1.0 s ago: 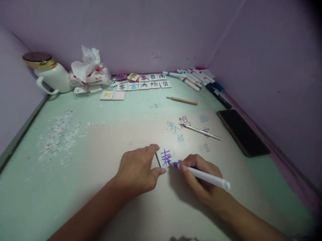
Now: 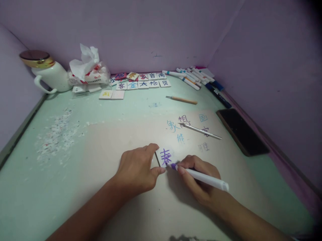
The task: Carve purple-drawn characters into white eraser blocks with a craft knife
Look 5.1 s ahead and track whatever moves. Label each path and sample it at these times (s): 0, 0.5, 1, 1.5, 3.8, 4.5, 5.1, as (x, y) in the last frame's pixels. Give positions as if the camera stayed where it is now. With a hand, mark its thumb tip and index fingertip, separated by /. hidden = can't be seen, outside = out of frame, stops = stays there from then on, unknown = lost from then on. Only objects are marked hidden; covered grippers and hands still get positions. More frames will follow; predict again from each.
white marker with purple tip: (199, 176) (202, 178) (201, 176) (208, 170) (203, 165) (201, 171) (200, 172)
right hand: (181, 169)/(181, 174) (183, 170)/(185, 177) (182, 169)/(184, 176) (188, 162)/(190, 170) (183, 159)/(181, 167) (182, 165)/(185, 173) (181, 165)/(184, 172)

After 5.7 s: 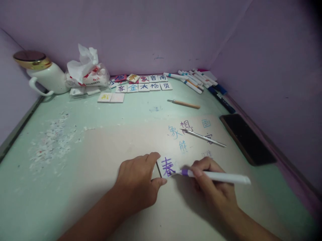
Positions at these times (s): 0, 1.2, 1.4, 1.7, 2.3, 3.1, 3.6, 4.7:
white marker with purple tip: (212, 176) (207, 161) (205, 155) (200, 152) (200, 158) (194, 162) (193, 162) (198, 156)
right hand: (194, 165)/(194, 175) (196, 153)/(196, 163) (192, 147)/(194, 158) (188, 145)/(190, 156) (186, 153)/(188, 162) (178, 160)/(181, 167) (175, 162)/(177, 168) (184, 151)/(186, 161)

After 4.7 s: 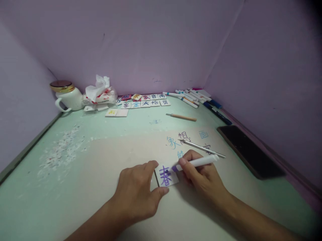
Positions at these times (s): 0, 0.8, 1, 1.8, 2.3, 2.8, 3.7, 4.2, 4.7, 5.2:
right hand: (180, 159)/(183, 170) (181, 157)/(185, 169) (181, 158)/(185, 170) (179, 158)/(184, 170) (183, 157)/(186, 168) (178, 165)/(181, 174) (182, 160)/(187, 172) (180, 161)/(186, 173) (177, 167)/(180, 177) (179, 163)/(184, 174)

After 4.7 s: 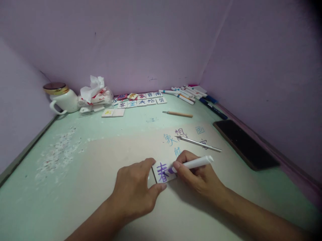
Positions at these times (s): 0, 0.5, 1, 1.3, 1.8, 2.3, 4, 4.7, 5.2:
white marker with purple tip: (189, 165) (190, 163) (190, 166) (192, 165) (196, 163) (195, 150) (204, 151) (188, 159) (178, 162)
white eraser block with purple 春 character: (163, 172) (163, 173) (164, 172) (164, 172) (163, 172) (164, 172) (164, 178) (164, 178) (163, 172)
right hand: (173, 163)/(177, 172) (175, 159)/(180, 169) (174, 163)/(178, 172) (176, 162)/(182, 173) (181, 158)/(187, 171) (185, 142)/(187, 154) (196, 146)/(185, 145) (178, 176)/(174, 148) (172, 184)/(166, 153)

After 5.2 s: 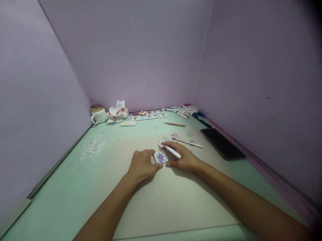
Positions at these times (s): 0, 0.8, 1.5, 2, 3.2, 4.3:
white marker with purple tip: (170, 150) (179, 143) (175, 151) (172, 156) (177, 119) (177, 119)
silver metal craft knife: (188, 143) (188, 143) (188, 143) (188, 143) (188, 143) (187, 135)
white marker cap: (147, 151) (149, 154) (153, 153) (153, 162) hidden (181, 123)
left hand: (161, 165)/(157, 158) (158, 157)/(153, 143) (153, 164)/(160, 144) (153, 142)/(163, 144) (150, 148)/(148, 145) (162, 162)/(160, 151)
right hand: (166, 165)/(162, 144) (171, 151)/(171, 134) (167, 153)/(163, 151) (166, 155)/(161, 156) (178, 125)/(179, 123) (180, 134)/(177, 129)

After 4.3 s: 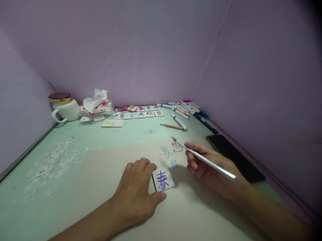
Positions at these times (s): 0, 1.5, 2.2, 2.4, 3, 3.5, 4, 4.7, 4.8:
silver metal craft knife: (204, 158) (187, 156) (185, 159) (184, 158) (182, 160) (182, 162) stops
left hand: (161, 193)/(158, 172) (158, 182)/(156, 169) stops
right hand: (196, 157)/(187, 146) (173, 157)/(174, 167) (171, 162)/(170, 169) (171, 162)/(169, 169) (169, 164)/(168, 170) (168, 165)/(168, 172) stops

